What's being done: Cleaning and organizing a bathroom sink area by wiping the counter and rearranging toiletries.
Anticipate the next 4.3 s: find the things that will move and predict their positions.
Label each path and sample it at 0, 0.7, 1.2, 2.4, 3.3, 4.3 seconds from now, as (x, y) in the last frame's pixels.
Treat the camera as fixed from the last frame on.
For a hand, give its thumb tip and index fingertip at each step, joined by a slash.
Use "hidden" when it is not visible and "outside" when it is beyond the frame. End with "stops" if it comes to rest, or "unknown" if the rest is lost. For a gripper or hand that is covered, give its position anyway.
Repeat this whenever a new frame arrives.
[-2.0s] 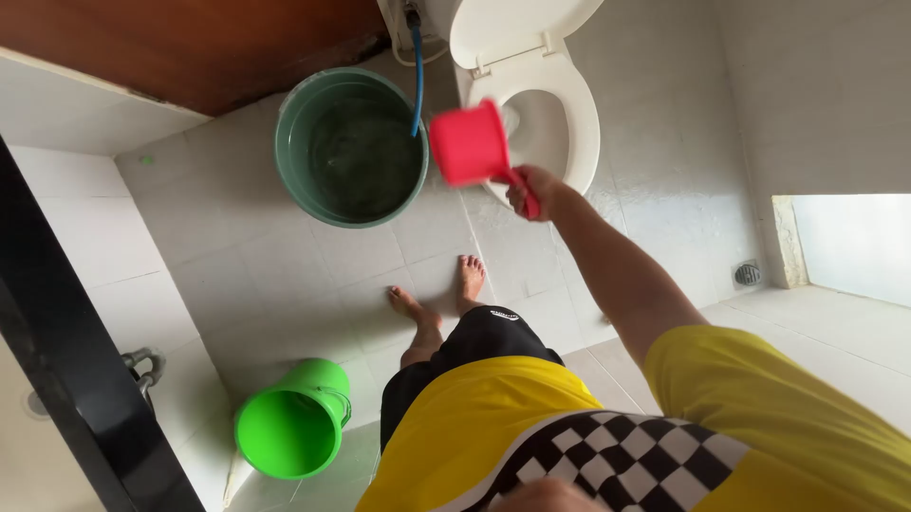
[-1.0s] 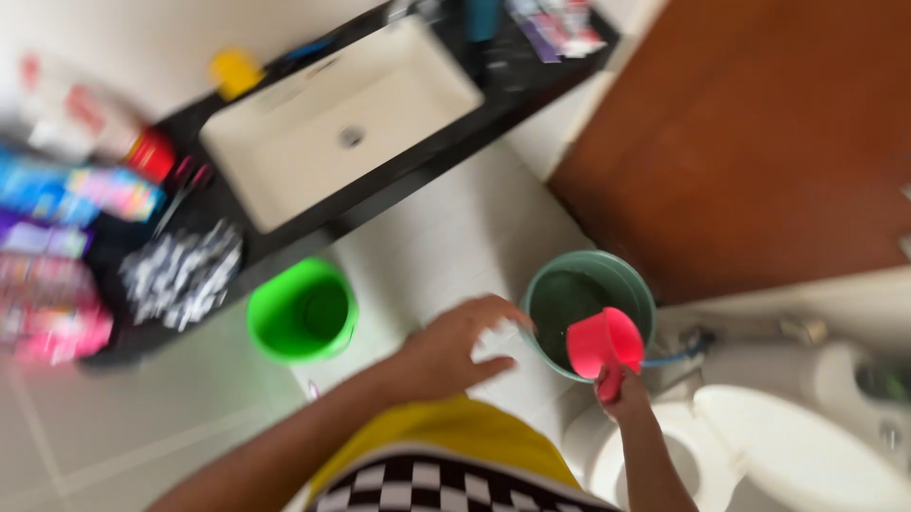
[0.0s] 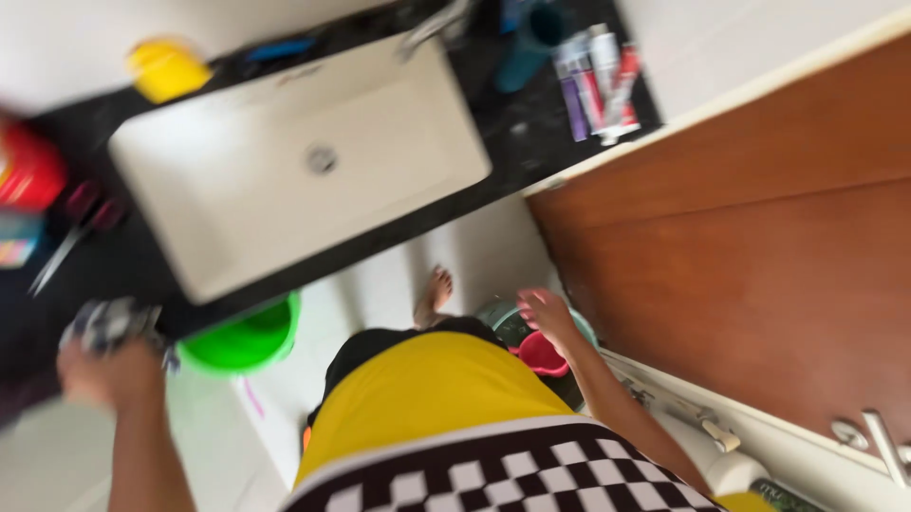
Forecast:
checkered cloth: (114, 330) (252, 243) (300, 215) (352, 189) (341, 186) (343, 240)
red and white toothpaste tubes: (615, 85) (615, 85) (615, 85) (613, 75) (639, 55) (602, 71)
bunch of toothbrushes: (578, 92) (578, 92) (578, 92) (578, 92) (578, 92) (593, 130)
left hand: (122, 337)/(85, 338) (227, 238)/(228, 224) (285, 217)/(286, 195) (337, 188)/(335, 171) (325, 190)/(325, 171) (327, 235)/(310, 230)
right hand: (522, 296)/(518, 297) (486, 114)/(483, 103) (596, 115)/(620, 105) (602, 95)/(625, 86) (626, 69)/(640, 68) (583, 96)/(613, 75)

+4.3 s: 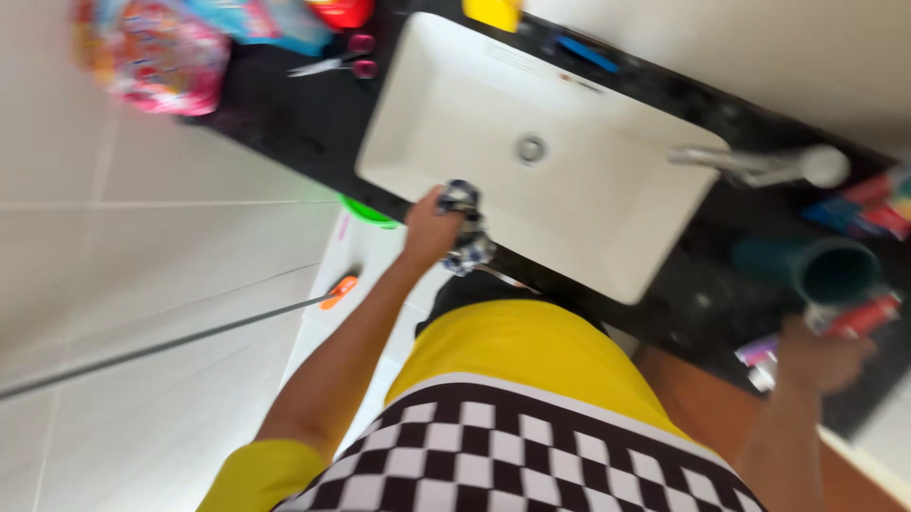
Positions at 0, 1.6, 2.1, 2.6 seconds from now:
checkered cloth: (464, 228) (253, 296) (332, 264) (415, 232)
red and white toothpaste tubes: (847, 321) (481, 163) (470, 158) (470, 158)
bunch of toothbrushes: (766, 353) (481, 178) (475, 165) (475, 165)
left hand: (459, 211)/(454, 194) (246, 284)/(246, 271) unknown
right hand: (798, 318)/(853, 336) (477, 178)/(479, 163) (540, 219)/(553, 200) outside

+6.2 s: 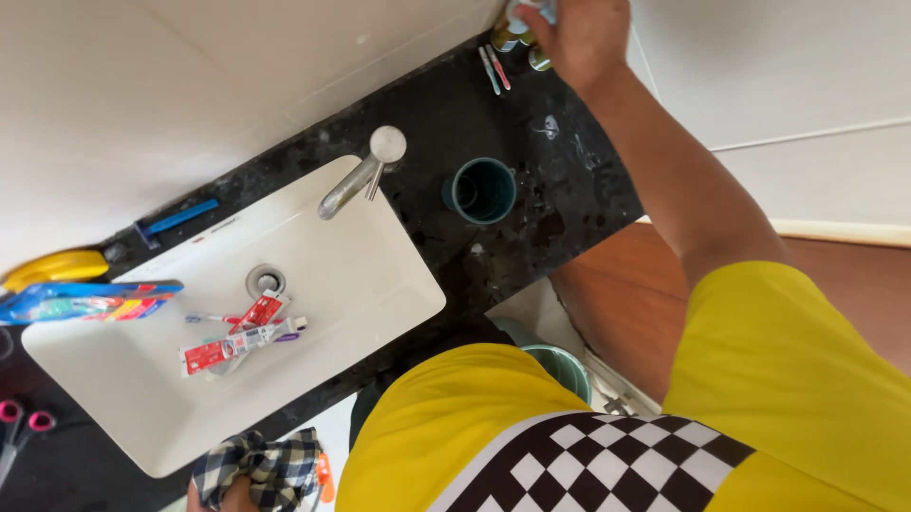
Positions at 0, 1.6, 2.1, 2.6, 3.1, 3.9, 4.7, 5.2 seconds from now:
checkered cloth: hidden (260, 464) (239, 486) outside outside outside hidden hidden
teal cup: (481, 191) (481, 191) (481, 191) (481, 191) (481, 191) (346, 297) (299, 255) (299, 255)
gold bottle with pale label: (518, 20) hidden (461, 302) (283, 296) (291, 291) stops
gold bottle with pale label: hidden hidden (516, 320) (315, 302) (321, 305) (321, 340) stops
gold bottle with pale label: (541, 57) (541, 57) (541, 57) (541, 57) (541, 57) (541, 57) (541, 57) (578, 42)

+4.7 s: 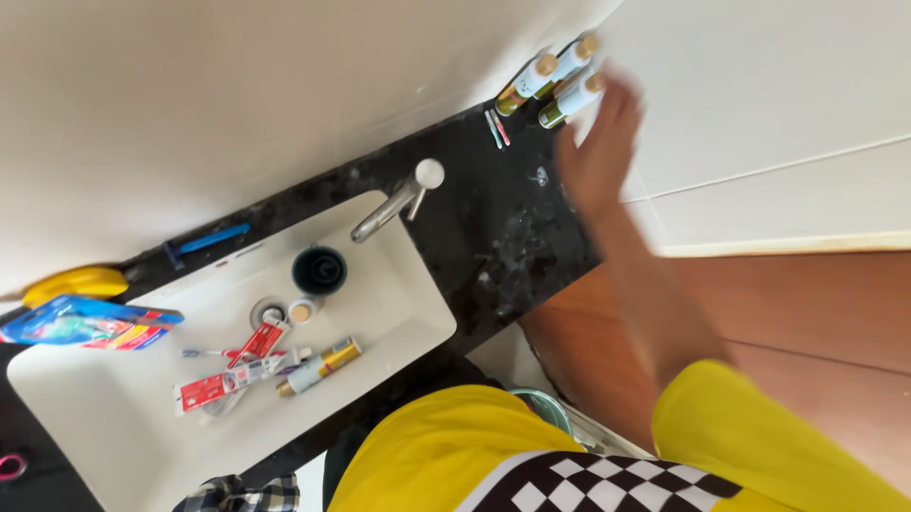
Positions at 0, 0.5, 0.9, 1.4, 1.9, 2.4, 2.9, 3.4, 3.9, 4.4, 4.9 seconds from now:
checkered cloth: hidden hidden (258, 507) outside outside outside outside outside outside outside outside
gold bottle with pale label: (572, 100) (565, 105) (566, 202) (375, 310) (384, 307) stops
gold bottle with pale label: (568, 64) (560, 74) (573, 161) (368, 284) (373, 275) stops
gold bottle with pale label: (525, 84) (525, 84) (525, 84) (525, 84) (525, 84) (532, 81) (474, 263) (408, 289) stops
right hand: (568, 125)/(593, 80) (568, 70)/(586, 57) (577, 182)/(592, 157) (368, 303)/(362, 282) (397, 299)/(398, 255) (531, 77)/(557, 63) (471, 282)/(483, 249) (415, 306)/(406, 282) (495, 133)/(515, 126) (506, 150)/(515, 153) (394, 362)/(406, 345)

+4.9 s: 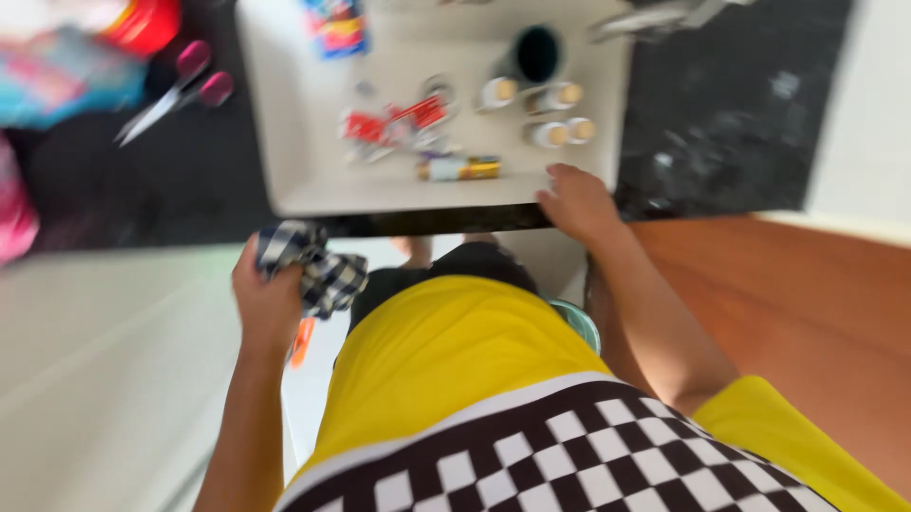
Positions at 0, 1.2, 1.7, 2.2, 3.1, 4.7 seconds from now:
checkered cloth: (312, 267) (763, 92) (804, 149) (818, 6) (676, 116) (846, 4)
left hand: (297, 266)/(296, 237) (440, 238)/(429, 227) (440, 249)/(429, 236) (446, 255)/(433, 244) (505, 227)/(492, 215) (452, 255)/(441, 245)
right hand: (540, 189)/(554, 181) (744, 105)/(769, 72) (764, 156)/(789, 128) (757, 21)/outside (653, 141)/(644, 115) (788, 12)/outside

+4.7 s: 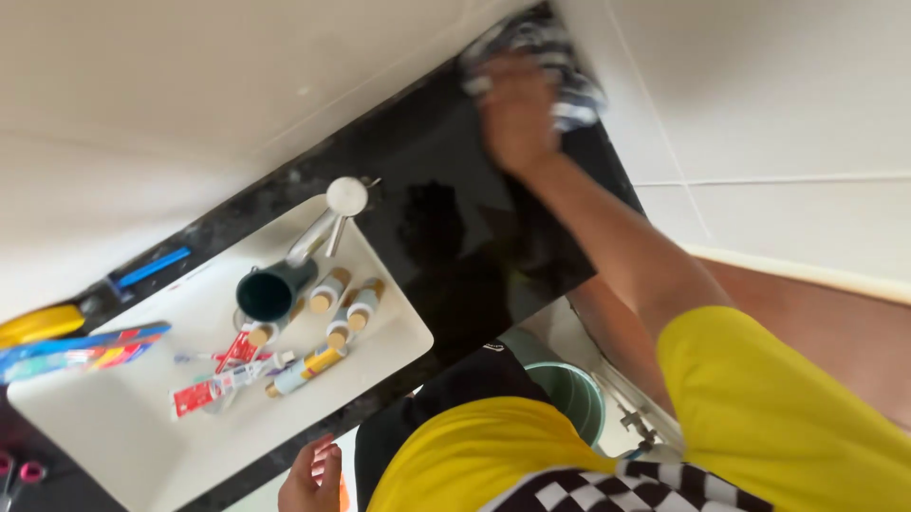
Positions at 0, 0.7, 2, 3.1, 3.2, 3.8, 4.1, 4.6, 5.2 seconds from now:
checkered cloth: (535, 68) hidden (415, 161) (372, 232) (442, 260) (399, 257) (472, 200) (414, 187) (378, 200)
left hand: (339, 454)/(331, 443) (322, 486)/(317, 477) outside outside/(262, 510) outside/(260, 507) outside outside outside outside
right hand: (489, 101)/(482, 81) (536, 109)/(527, 80) (342, 136)/(365, 132) (410, 241)/(409, 242) (447, 302)/(444, 297) (374, 273)/(354, 251) (451, 208)/(436, 202) (388, 185)/(374, 169) (394, 184)/(392, 169)

